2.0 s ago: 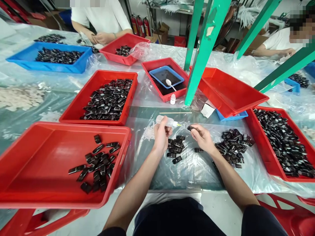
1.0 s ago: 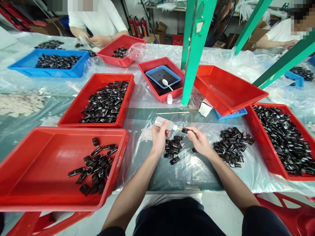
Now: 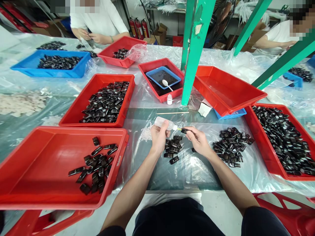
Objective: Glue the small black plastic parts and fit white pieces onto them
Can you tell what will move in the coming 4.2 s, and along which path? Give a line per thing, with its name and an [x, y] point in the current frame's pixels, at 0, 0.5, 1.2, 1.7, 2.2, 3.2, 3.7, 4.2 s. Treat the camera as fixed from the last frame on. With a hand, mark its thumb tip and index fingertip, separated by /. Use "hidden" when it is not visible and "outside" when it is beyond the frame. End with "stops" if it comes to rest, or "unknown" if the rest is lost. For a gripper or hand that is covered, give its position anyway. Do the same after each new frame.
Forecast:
clear glue bottle with yellow nozzle: [166, 124] [166, 123] [165, 123] [165, 123] [165, 123] [158, 121] stops
small black plastic part: [185, 131] [185, 130] [185, 128] [184, 129] [185, 129] [177, 138] stops
small black plastic part: [193, 150] [193, 150] [193, 150] [193, 150] [193, 150] [194, 151] [194, 151] [194, 129]
left hand: [168, 119]/[167, 129] [169, 118]/[167, 128] [167, 117]/[166, 128] [166, 117]/[166, 128] [167, 117]/[166, 128] [158, 114]/[161, 124] stops
right hand: [187, 131]/[181, 130] [188, 131]/[181, 130] [187, 131]/[182, 126] [186, 132]/[182, 126] [186, 132]/[182, 127] [176, 140]/[176, 135] [194, 150]/[194, 150] [192, 130]/[192, 128]

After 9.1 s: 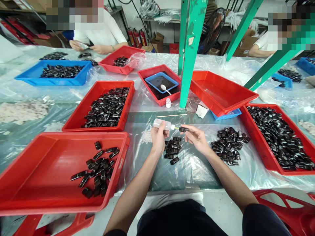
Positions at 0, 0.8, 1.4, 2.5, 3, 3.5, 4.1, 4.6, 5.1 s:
small black plastic part: hidden hidden hidden [213, 149] [200, 158] [188, 118] [191, 130] [184, 127] [182, 128]
left hand: [166, 119]/[165, 128] [165, 120]/[165, 130] [166, 120]/[165, 130] [156, 115]/[160, 125] [156, 116]/[161, 127] [157, 116]/[161, 126] [158, 115]/[162, 126] [161, 117]/[162, 126] [164, 118]/[164, 126]
right hand: [185, 132]/[180, 126] [185, 133]/[179, 126] [184, 133]/[180, 126] [212, 153]/[209, 149] [201, 162]/[199, 158] [186, 119]/[188, 116] [185, 129]/[188, 133] [183, 128]/[181, 126] [183, 130]/[180, 125]

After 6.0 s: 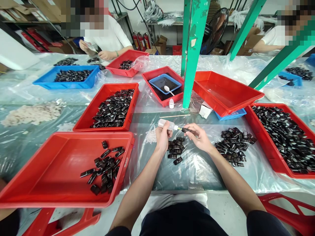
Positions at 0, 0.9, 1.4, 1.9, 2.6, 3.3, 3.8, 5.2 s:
clear glue bottle with yellow nozzle: [168, 125] [167, 124] [166, 124] [167, 124] [164, 124] [159, 123] [161, 123] [162, 123]
small black plastic part: [186, 130] [185, 130] [185, 129] [185, 130] [186, 128] [179, 136] [180, 139] hidden
left hand: [170, 119]/[168, 129] [169, 119]/[168, 129] [168, 118]/[168, 128] [169, 119]/[168, 129] [165, 118]/[165, 127] [158, 116]/[162, 126] [159, 116]/[163, 126] [161, 116]/[163, 125]
right hand: [185, 132]/[183, 129] [188, 127]/[184, 128] [185, 132]/[185, 128] [185, 132]/[185, 128] [185, 130]/[185, 127] [179, 139]/[177, 137] [182, 141]/[181, 139] [185, 128]/[185, 126]

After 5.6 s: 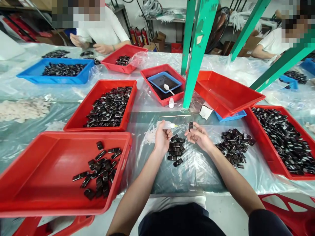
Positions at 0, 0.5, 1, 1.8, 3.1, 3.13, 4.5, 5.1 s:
small black plastic part: [191, 127] [197, 126] [198, 130] [192, 130] [188, 131] stops
right hand: [189, 129]/[189, 127] [193, 123]/[194, 130] [192, 127]/[198, 134] [189, 127]/[191, 130] [188, 131]/[183, 129] [188, 131]/[183, 129] [191, 128]/[183, 130] [187, 132]/[183, 127]

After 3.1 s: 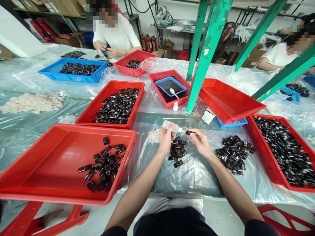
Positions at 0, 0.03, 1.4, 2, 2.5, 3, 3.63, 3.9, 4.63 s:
clear glue bottle with yellow nozzle: [172, 127] [172, 127] [172, 127] [171, 126] [171, 126] [171, 126] [166, 124] [166, 125] [168, 126]
small black plastic part: [190, 133] [190, 133] [190, 133] [189, 132] [189, 132] [189, 132] [184, 135] [177, 143] hidden
left hand: [175, 121]/[172, 132] [175, 121]/[172, 132] [176, 121]/[173, 131] [174, 121]/[172, 131] [174, 121]/[172, 132] [174, 121]/[172, 131] [165, 118]/[166, 127] stops
right hand: [190, 133]/[186, 131] [190, 133]/[186, 131] [194, 130]/[185, 132] [189, 134]/[186, 130] [189, 134]/[186, 130] [189, 135]/[186, 130] [183, 137]/[182, 135] [176, 143]/[174, 142] [211, 142]/[210, 141]

